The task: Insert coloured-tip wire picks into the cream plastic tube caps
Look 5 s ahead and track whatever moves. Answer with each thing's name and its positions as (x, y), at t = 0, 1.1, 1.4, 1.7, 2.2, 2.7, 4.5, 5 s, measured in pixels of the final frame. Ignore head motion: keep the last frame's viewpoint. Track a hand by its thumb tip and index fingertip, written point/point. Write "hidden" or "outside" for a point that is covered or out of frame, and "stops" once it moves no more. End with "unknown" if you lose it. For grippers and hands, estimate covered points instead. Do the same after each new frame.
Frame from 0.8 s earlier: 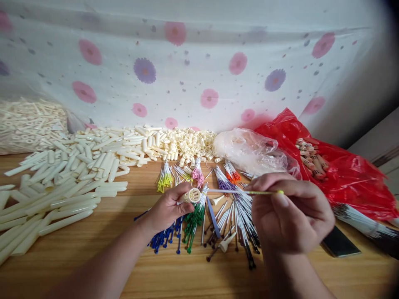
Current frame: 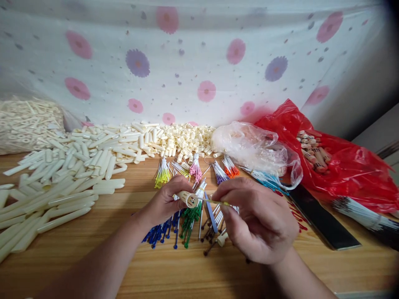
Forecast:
cream slotted plastic tube: (188, 199) (190, 204) (190, 204) (190, 203) (190, 204) (191, 190) (164, 165) (159, 170)
yellow-tipped pick: (211, 201) (211, 205) (214, 207) (213, 205) (209, 205) (200, 189) hidden hidden
left hand: (196, 202)/(194, 203) (197, 209)/(195, 209) (197, 209)/(192, 211) (196, 208)/(193, 208) (197, 208)/(193, 208) (190, 192)/(192, 192) (166, 171)/(169, 175) (168, 172)/(167, 176)
right hand: (226, 207)/(221, 216) (227, 210)/(220, 221) (230, 211)/(225, 223) (227, 209)/(222, 222) (226, 211)/(220, 223) (210, 192)/(203, 193) (219, 166)/(215, 164) unknown

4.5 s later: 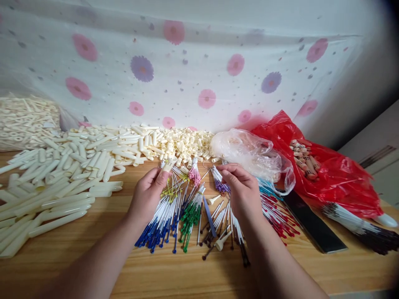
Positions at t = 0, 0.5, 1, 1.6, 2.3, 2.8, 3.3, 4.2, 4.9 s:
cream slotted plastic tube: (166, 169) (161, 173) (165, 174) (169, 176) (168, 174) (169, 174) (178, 177) (182, 170) (180, 180)
pink-tipped pick: hidden hidden hidden hidden hidden hidden hidden (195, 175) (195, 183)
left hand: (168, 174)/(170, 179) (169, 175)/(168, 179) (175, 178)/(172, 183) (176, 180)/(174, 185) (174, 180)/(174, 184) (175, 180)/(175, 184) (184, 185)/(184, 187) (188, 176)/(189, 176) (193, 188)/(191, 191)

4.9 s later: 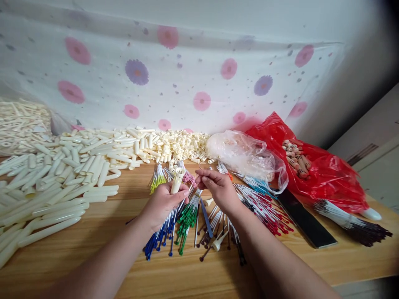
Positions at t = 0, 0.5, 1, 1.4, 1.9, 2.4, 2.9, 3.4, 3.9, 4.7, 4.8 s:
cream slotted plastic tube: (176, 183) (174, 181) (176, 191) (184, 203) (185, 201) (186, 192) (185, 186) (179, 176) (178, 174) (177, 182) (180, 189)
pink-tipped pick: (192, 185) (190, 189) (212, 182) (207, 206) (195, 201) (195, 192) (191, 185) hidden hidden hidden hidden
purple-tipped pick: hidden hidden hidden hidden hidden hidden hidden hidden hidden (195, 189) (187, 202)
left hand: (190, 190)/(188, 193) (190, 191)/(189, 193) (192, 194)/(193, 196) (197, 201)/(198, 206) (196, 200)/(193, 203) (188, 194)/(189, 192) (185, 190)/(183, 188) (177, 180)/(176, 188) (175, 177)/(175, 185) (184, 189)/(180, 188) (187, 197)/(183, 196)
right hand: (201, 178)/(196, 174) (198, 182)/(195, 178) (226, 184)/(225, 185) (221, 220)/(215, 221) (202, 204)/(194, 203) (203, 192)/(200, 194) (200, 185)/(196, 189) (222, 170)/(218, 171) (217, 180)/(217, 180) (208, 193)/(202, 194) (200, 199)/(195, 203)

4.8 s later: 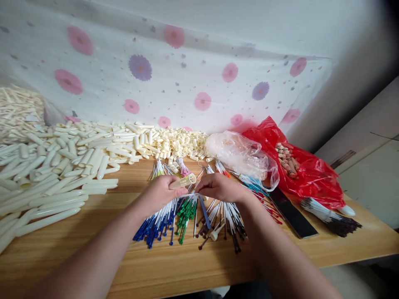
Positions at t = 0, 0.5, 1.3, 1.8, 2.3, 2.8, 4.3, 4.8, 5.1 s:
cream slotted plastic tube: (182, 183) (180, 179) (178, 182) (183, 194) (187, 190) (190, 183) (185, 174) (185, 174) (179, 173)
purple-tipped pick: (188, 195) (195, 182) (195, 191) (223, 198) (198, 190) (195, 183) hidden hidden hidden
left hand: (189, 190)/(184, 190) (192, 189)/(188, 194) (196, 194)/(193, 198) (196, 190)/(192, 195) (196, 191)/(192, 189) (189, 184)/(189, 181) (182, 176)/(180, 182) (182, 176)/(181, 181) (188, 178)/(184, 181)
right hand: (200, 193)/(195, 196) (204, 177)/(198, 175) (201, 187)/(200, 189) (237, 208)/(233, 207) (204, 193)/(199, 191) (206, 182)/(204, 183) (220, 171)/(221, 172) (222, 168)/(222, 169) (218, 160)/(218, 164)

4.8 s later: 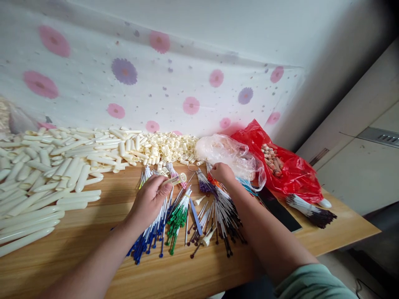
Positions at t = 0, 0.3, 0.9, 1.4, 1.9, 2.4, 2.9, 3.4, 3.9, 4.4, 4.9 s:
cream slotted plastic tube: (174, 181) (167, 180) (174, 188) (159, 183) (170, 197) (175, 202) (176, 189) (175, 185) (170, 178) (172, 181) (175, 182)
orange-tipped pick: hidden (208, 166) (186, 185) (180, 189) (215, 188) (191, 200) (186, 190) (182, 185) hidden hidden hidden
left hand: (171, 183)/(170, 188) (177, 186)/(173, 188) (189, 198)/(184, 204) (177, 188)/(174, 189) (183, 193)/(182, 197) (184, 194)/(183, 197) (174, 190)/(178, 184) (173, 187)/(171, 180) (169, 183)/(168, 182) (172, 183)/(170, 180) (175, 184)/(174, 182)
right hand: (213, 171)/(212, 173) (207, 165)/(207, 169) (185, 178)/(188, 182) (179, 200)/(172, 194) (233, 190)/(234, 185) (195, 207)/(190, 204) (194, 189)/(191, 189) (192, 182)/(191, 187) (232, 169)/(228, 169) (241, 185)/(240, 185) (242, 185)/(240, 185)

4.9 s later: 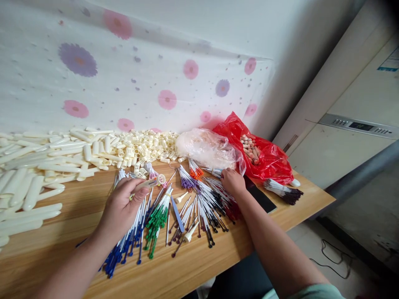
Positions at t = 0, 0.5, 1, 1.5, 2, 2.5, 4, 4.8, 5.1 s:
cream slotted plastic tube: (148, 184) (144, 184) (131, 187) (115, 183) (113, 186) (146, 198) (153, 199) (148, 191) (151, 192)
light-blue-tipped pick: hidden (228, 173) (147, 185) (143, 188) (145, 188) (184, 195) (172, 196) (162, 188) (162, 190)
left hand: (148, 186)/(148, 184) (146, 185)/(146, 184) (152, 190)/(151, 191) (143, 186)/(141, 187) (144, 190)/(144, 188) (153, 194)/(153, 194) (159, 198)/(159, 195) (147, 193)/(151, 188) (149, 194)/(152, 190)
right hand: (223, 177)/(222, 177) (232, 176)/(230, 180) (152, 190)/(159, 194) (155, 201)/(153, 189) (159, 193)/(154, 189) (204, 195)/(199, 194) (176, 200)/(171, 202) (173, 189)/(168, 188) (172, 191)/(167, 190)

